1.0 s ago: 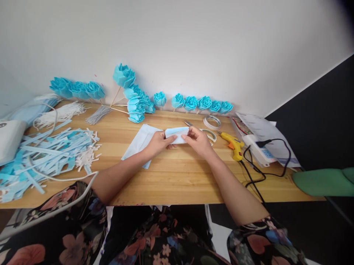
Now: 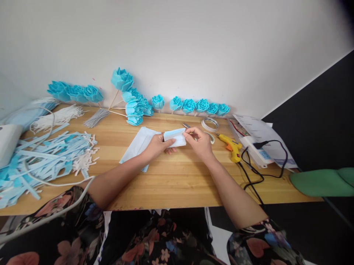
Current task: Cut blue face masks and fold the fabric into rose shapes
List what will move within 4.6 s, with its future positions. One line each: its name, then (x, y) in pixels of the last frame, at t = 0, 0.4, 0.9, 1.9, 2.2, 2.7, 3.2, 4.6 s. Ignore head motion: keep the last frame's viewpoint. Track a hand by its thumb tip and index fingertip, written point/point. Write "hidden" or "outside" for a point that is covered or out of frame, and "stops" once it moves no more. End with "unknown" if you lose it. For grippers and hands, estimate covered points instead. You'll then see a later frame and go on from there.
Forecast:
left hand: (178, 140)/(177, 142) (178, 140)/(177, 142) (178, 138)/(176, 143) (176, 140)/(174, 138) (176, 143)/(175, 140) (175, 143)/(171, 142) stops
right hand: (184, 134)/(185, 135) (184, 134)/(185, 136) (185, 134)/(185, 135) (182, 138)/(179, 136) (177, 143)/(177, 126) (179, 142)/(180, 143) (177, 146)/(180, 140) (179, 140)/(179, 138)

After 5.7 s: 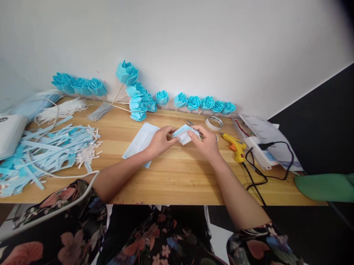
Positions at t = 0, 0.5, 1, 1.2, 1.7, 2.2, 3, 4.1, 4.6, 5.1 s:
small folded stack of blue mask fabric: (185, 134) (181, 138) (182, 140) (179, 138) (179, 135) (180, 134) (182, 140) (182, 140) (183, 140) (180, 136)
left hand: (179, 138)/(177, 134) (179, 140)/(178, 137) (178, 141)/(177, 140) (178, 136)/(176, 138) (179, 134)/(176, 128) (180, 134)/(175, 132) (179, 141)/(180, 138) (179, 141)/(174, 141) (179, 141)/(176, 141) (179, 133)/(177, 134)
right hand: (189, 133)/(187, 131) (182, 138)/(179, 133) (182, 138)/(180, 136) (183, 137)/(183, 136) (185, 135)/(185, 136) (186, 133)/(187, 135) (182, 139)/(178, 131) (181, 139)/(177, 132) (181, 139)/(178, 133) (186, 135)/(186, 136)

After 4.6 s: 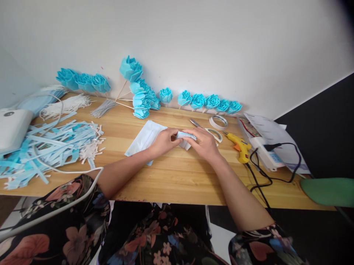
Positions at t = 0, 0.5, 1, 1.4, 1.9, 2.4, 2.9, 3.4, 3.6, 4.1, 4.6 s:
small folded stack of blue mask fabric: (185, 139) (183, 135) (185, 131) (183, 138) (184, 145) stops
pleated light blue face mask: (144, 141) (144, 141) (144, 141) (144, 141) (144, 141) (144, 141) (144, 141) (144, 141) (151, 145) (145, 144) (170, 128)
left hand: (182, 139)/(179, 140) (183, 131)/(180, 133) (181, 129)/(178, 127) (180, 131)/(180, 121) (174, 121)/(176, 119) (184, 150)/(189, 152) (163, 117)/(164, 121) (161, 128)/(161, 128) (160, 128)/(160, 128) (166, 118)/(163, 119) (167, 107)/(166, 102)
right hand: (184, 138)/(181, 132) (189, 133)/(189, 135) (192, 131)/(191, 134) (187, 137)/(185, 128) (188, 137)/(184, 130) (186, 137)/(182, 132) (189, 134)/(184, 130) (189, 133)/(184, 131) (190, 131)/(185, 128) (169, 134)/(167, 129) (179, 122)/(177, 122)

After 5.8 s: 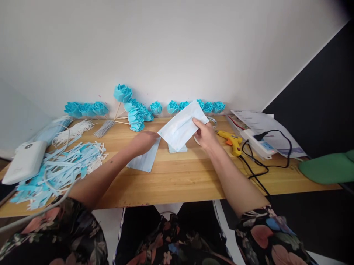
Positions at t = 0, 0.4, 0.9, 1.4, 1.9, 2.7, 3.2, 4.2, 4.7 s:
pleated light blue face mask: (183, 127) (183, 128) (181, 131) (172, 137) (165, 136) (171, 123) (174, 132) (159, 142) (154, 146)
left hand: (155, 138)/(159, 139) (148, 152)/(151, 144) (154, 143)/(155, 139) (170, 137)/(172, 135) (164, 134)/(167, 133) (163, 131)/(161, 135) (168, 144)/(163, 151) (139, 122)/(163, 136) (162, 130)/(164, 140)
right hand: (192, 118)/(194, 120) (189, 121)/(192, 120) (188, 122)/(189, 121) (180, 127)/(181, 134) (181, 126)/(182, 134) (191, 119)/(189, 120) (191, 119)/(189, 121) (178, 135)/(179, 144) (174, 135)/(176, 144)

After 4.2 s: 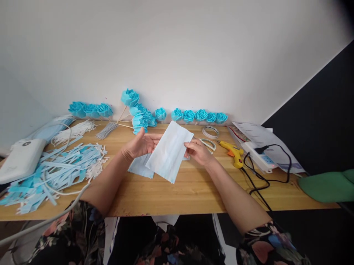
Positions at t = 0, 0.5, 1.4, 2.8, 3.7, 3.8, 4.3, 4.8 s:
pleated light blue face mask: (170, 152) (166, 155) (174, 147) (176, 141) (169, 156) (167, 160) (180, 134) (177, 133)
left hand: (147, 128)/(168, 143) (168, 137)/(168, 147) unknown
right hand: (183, 144)/(184, 153) (179, 143)/(180, 152) (182, 140)/(188, 150) (191, 133)/(185, 136) (188, 139)/(181, 142) (184, 145)/(180, 146) (199, 126)/(199, 134) (198, 128)/(198, 137)

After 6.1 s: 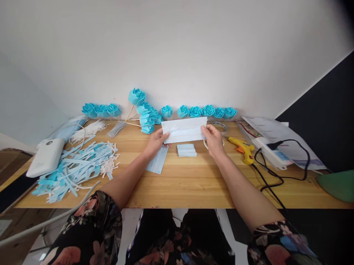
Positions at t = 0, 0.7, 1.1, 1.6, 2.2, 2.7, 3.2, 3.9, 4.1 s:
pleated light blue face mask: (184, 130) (183, 149) (179, 140) (177, 144) (180, 149) (173, 141) stops
white-handled scissors: (207, 142) (207, 142) (207, 142) (207, 142) (207, 142) (207, 142) (207, 142) (213, 124) (212, 126)
left hand: (172, 132)/(172, 132) (180, 144)/(183, 146) (179, 140)/(179, 138) (174, 133)/(176, 135) (183, 144)/(179, 148) (177, 138)/(176, 138) (177, 138)/(176, 135) (176, 136)/(175, 135) (175, 136)/(174, 135)
right hand: (202, 127)/(201, 129) (196, 130)/(195, 132) (198, 129)/(188, 133) (189, 135)/(186, 136) (184, 139)/(184, 140) (200, 129)/(197, 131) (210, 142)/(209, 137) (209, 128)/(209, 118) (216, 125)/(204, 121)

